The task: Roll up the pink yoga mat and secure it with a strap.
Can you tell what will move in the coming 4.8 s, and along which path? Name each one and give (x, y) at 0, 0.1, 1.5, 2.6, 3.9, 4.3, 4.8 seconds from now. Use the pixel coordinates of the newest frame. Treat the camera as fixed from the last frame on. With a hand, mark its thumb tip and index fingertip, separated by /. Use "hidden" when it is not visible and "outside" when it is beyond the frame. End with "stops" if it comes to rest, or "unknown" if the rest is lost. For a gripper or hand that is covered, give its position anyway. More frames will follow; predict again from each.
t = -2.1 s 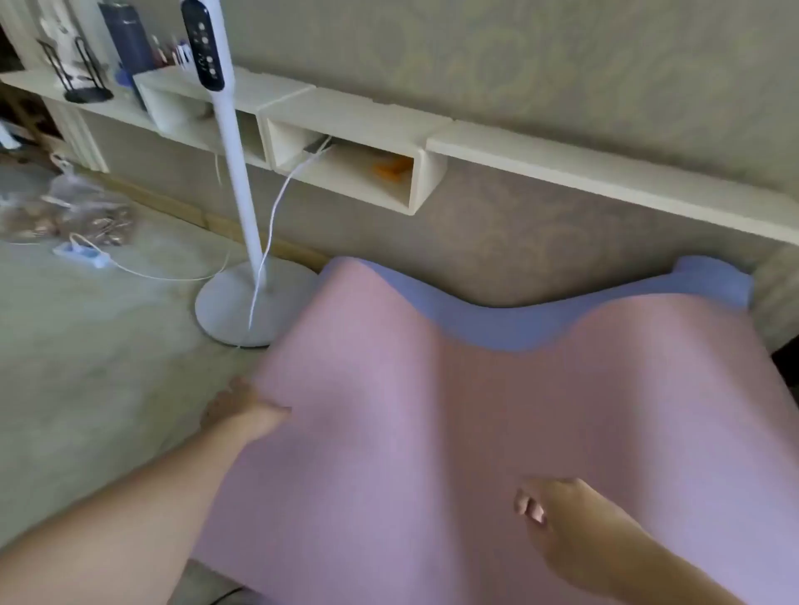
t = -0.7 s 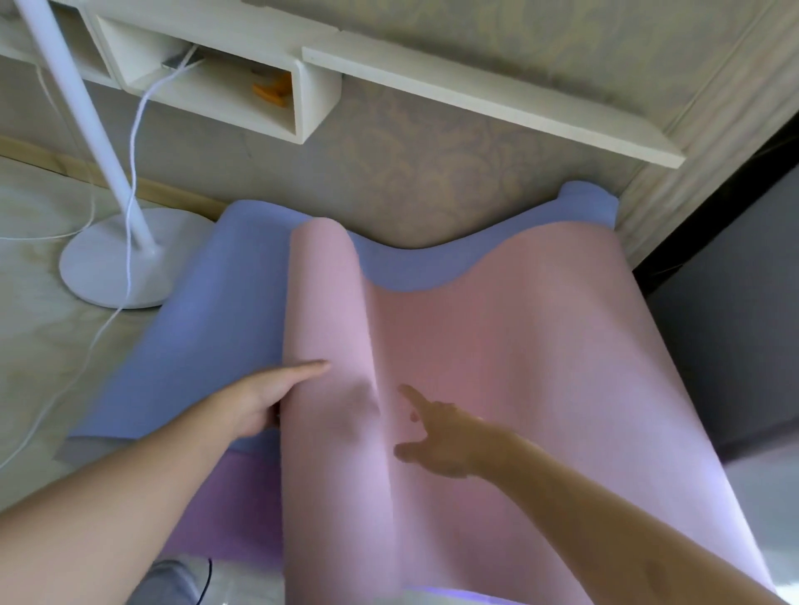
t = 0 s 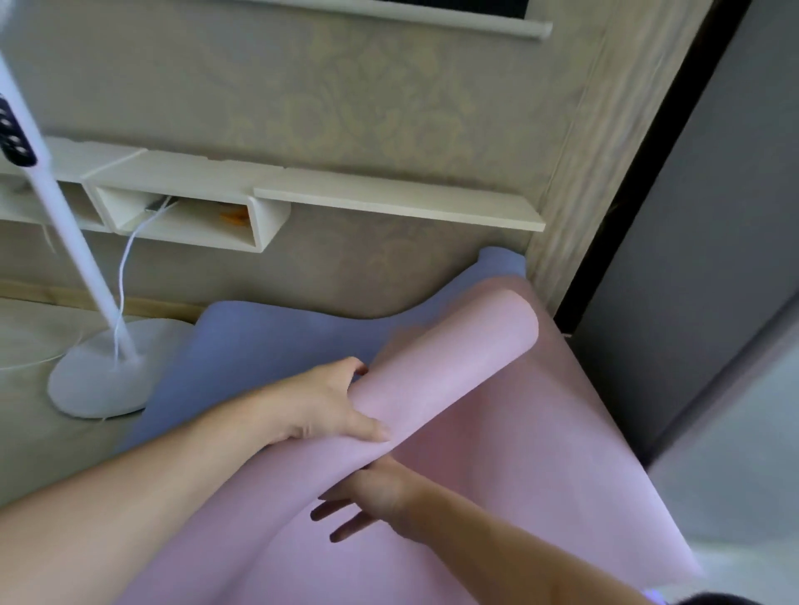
pink yoga mat: (431, 405) (439, 406) (397, 434) (391, 444) (349, 444) (330, 446) (333, 467)
left hand: (393, 432)/(373, 383) (389, 433)/(390, 389) (344, 460)/(307, 448) (346, 434)/(286, 435) (294, 429)/(237, 458) (270, 408)/(223, 435) (299, 448)/(229, 470)
right hand: (318, 484)/(303, 470) (314, 482)/(298, 467) (438, 418)/(445, 380) (428, 399)/(464, 390) (374, 374)/(404, 356) (362, 366)/(391, 370) (350, 428)/(399, 396)

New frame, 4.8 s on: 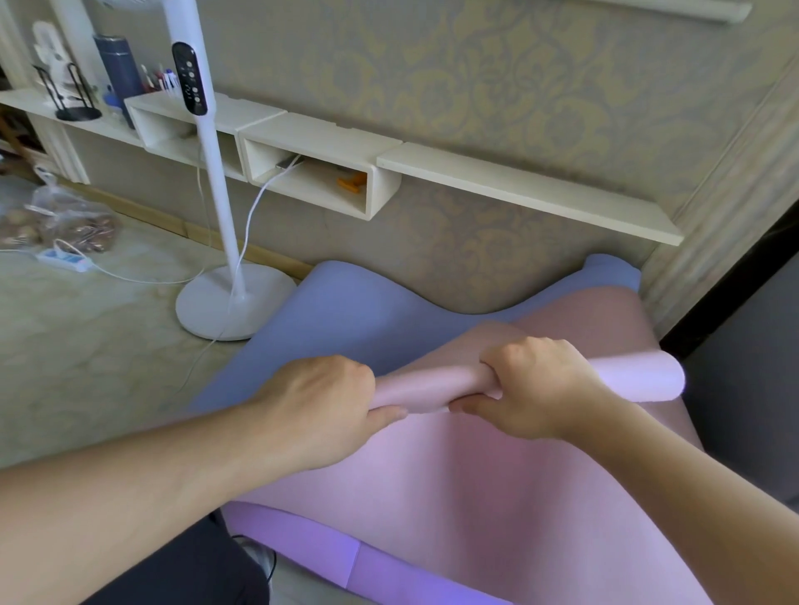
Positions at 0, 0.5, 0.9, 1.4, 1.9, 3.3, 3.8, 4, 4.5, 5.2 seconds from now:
pink yoga mat: (431, 430) (424, 418) (424, 437) (425, 427) (417, 437) (436, 423) (427, 420) (427, 421) (436, 416) (446, 423)
left hand: (402, 404)/(341, 407) (397, 399)/(339, 409) (397, 421)/(354, 421) (390, 392)/(346, 401) (388, 442)/(342, 429) (404, 399)/(361, 402) (397, 419)/(365, 410) (406, 418)/(374, 411) (404, 360)/(388, 348) (426, 415)/(391, 391)
right hand: (450, 398)/(506, 381) (435, 388)/(478, 364) (436, 396)/(477, 394) (441, 384)/(466, 379) (432, 421)/(453, 393) (452, 394)/(468, 389) (441, 417)/(465, 385) (443, 402)/(450, 382) (443, 400)/(475, 367) (459, 404)/(480, 388)

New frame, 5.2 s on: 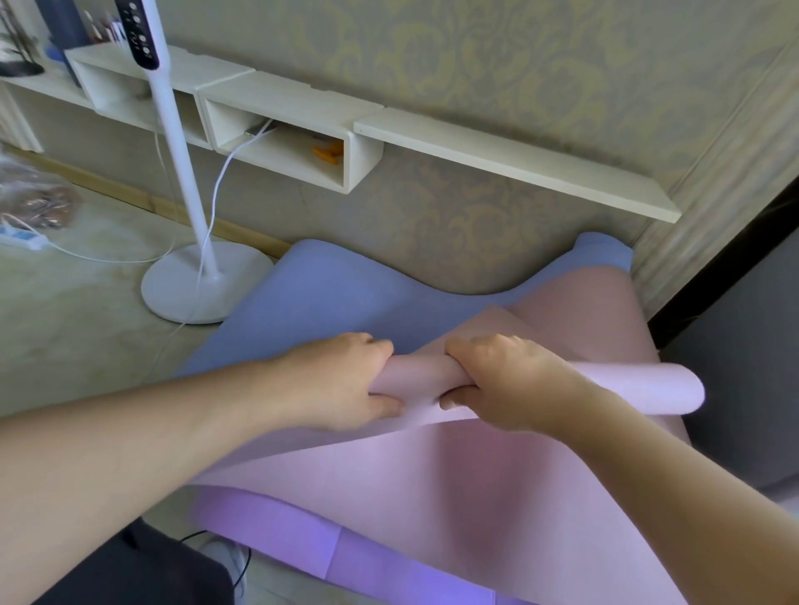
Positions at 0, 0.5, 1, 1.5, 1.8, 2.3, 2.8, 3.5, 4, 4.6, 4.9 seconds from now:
pink yoga mat: (424, 418) (424, 416) (426, 416) (422, 416) (426, 416) (431, 425) (428, 429) (573, 426) (589, 441) (611, 416) (576, 388)
left hand: (403, 410)/(364, 383) (403, 413)/(362, 384) (399, 419)/(368, 393) (390, 410)/(357, 386) (391, 405)/(372, 379) (392, 417)/(383, 380) (392, 432)/(383, 388) (540, 418)/(525, 407) (583, 457)/(567, 433) (571, 412)/(570, 387) (543, 362)/(563, 324)
right hand: (440, 397)/(463, 379) (443, 396)/(463, 370) (448, 397)/(455, 359) (449, 399)/(457, 355) (446, 399)/(453, 354) (455, 394)/(466, 370) (453, 395)/(458, 365) (644, 412)/(657, 381) (647, 444)/(690, 442) (683, 407)/(674, 393) (636, 412)/(641, 392)

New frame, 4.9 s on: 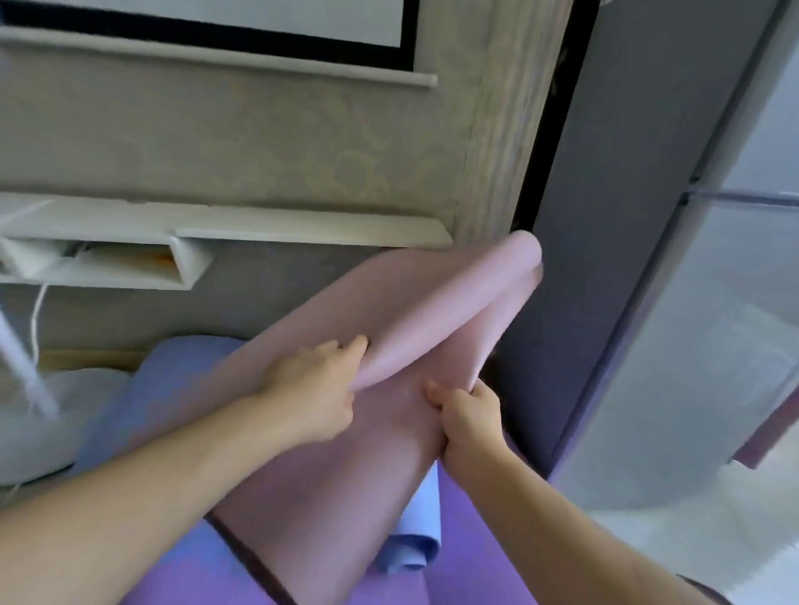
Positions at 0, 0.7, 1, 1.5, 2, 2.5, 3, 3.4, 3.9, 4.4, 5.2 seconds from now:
pink yoga mat: (381, 393) (326, 405) (310, 411) (299, 410) (297, 418) (297, 427) (296, 442) (297, 445) (299, 436) (304, 446) (298, 452)
left hand: (348, 382)/(356, 350) (267, 402)/(313, 367) (267, 403)/(300, 368) (282, 437)/(256, 413) (267, 435)/(252, 407) (247, 439)/(245, 421) (263, 474)/(254, 432) (280, 468)/(264, 439) (267, 455)/(252, 425) (262, 448)/(259, 420) (258, 460)/(257, 431)
right hand: (427, 394)/(426, 379) (301, 528)/(311, 530) (324, 380)/(320, 347) (338, 396)/(332, 372) (338, 414)/(339, 386) (335, 423)/(331, 397) (329, 444)/(331, 418) (323, 444)/(324, 405) (329, 441)/(321, 389) (329, 435)/(324, 402) (326, 428)/(321, 398)

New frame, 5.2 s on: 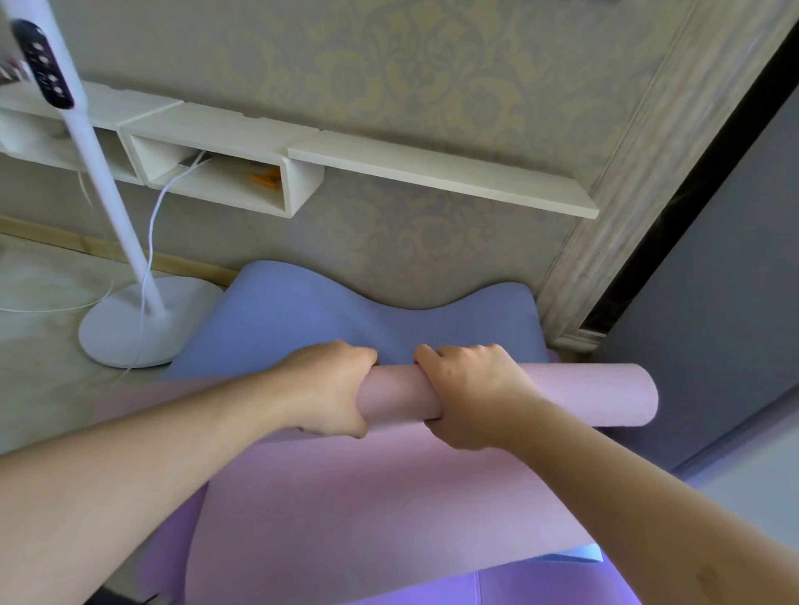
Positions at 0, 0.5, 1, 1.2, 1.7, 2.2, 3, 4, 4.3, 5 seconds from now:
pink yoga mat: (397, 424) (402, 427) (414, 431) (410, 432) (407, 438) (409, 436) (408, 440) (409, 443) stops
left hand: (354, 421)/(355, 389) (367, 418)/(361, 388) (380, 424)/(371, 385) (376, 429)/(376, 389) (379, 434)/(376, 396) (374, 433)/(372, 389) (382, 444)/(379, 403) (370, 434)/(374, 388) (372, 433)/(377, 393) (371, 436)/(377, 384)
right hand: (429, 405)/(430, 370) (428, 417)/(430, 365) (432, 420)/(434, 362) (437, 409)/(446, 379) (430, 417)/(444, 383) (434, 414)/(444, 377) (430, 429)/(437, 376) (433, 420)/(445, 382) (430, 431)/(442, 377) (453, 425)/(455, 379)

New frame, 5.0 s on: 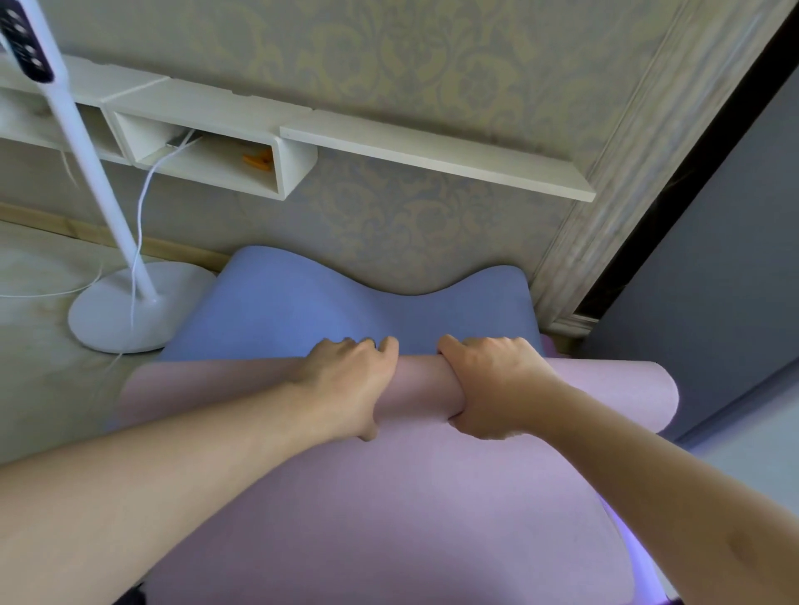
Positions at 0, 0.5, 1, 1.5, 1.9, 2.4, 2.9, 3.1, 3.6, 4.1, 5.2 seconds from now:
left hand: (367, 417)/(373, 365) (369, 417)/(372, 367) (362, 420)/(363, 370) (360, 410)/(357, 364) (366, 416)/(360, 358) (357, 412)/(348, 359) (357, 418)/(348, 365) (365, 423)/(361, 366) (377, 427)/(369, 366) (375, 428)/(361, 368) (381, 425)/(371, 362)
right hand: (449, 405)/(451, 361) (453, 409)/(460, 363) (451, 409)/(456, 356) (447, 411)/(451, 355) (444, 418)/(453, 361) (433, 419)/(443, 348) (431, 425)/(442, 355) (438, 417)/(454, 367) (445, 420)/(460, 361) (439, 428)/(451, 361) (443, 429)/(460, 367)

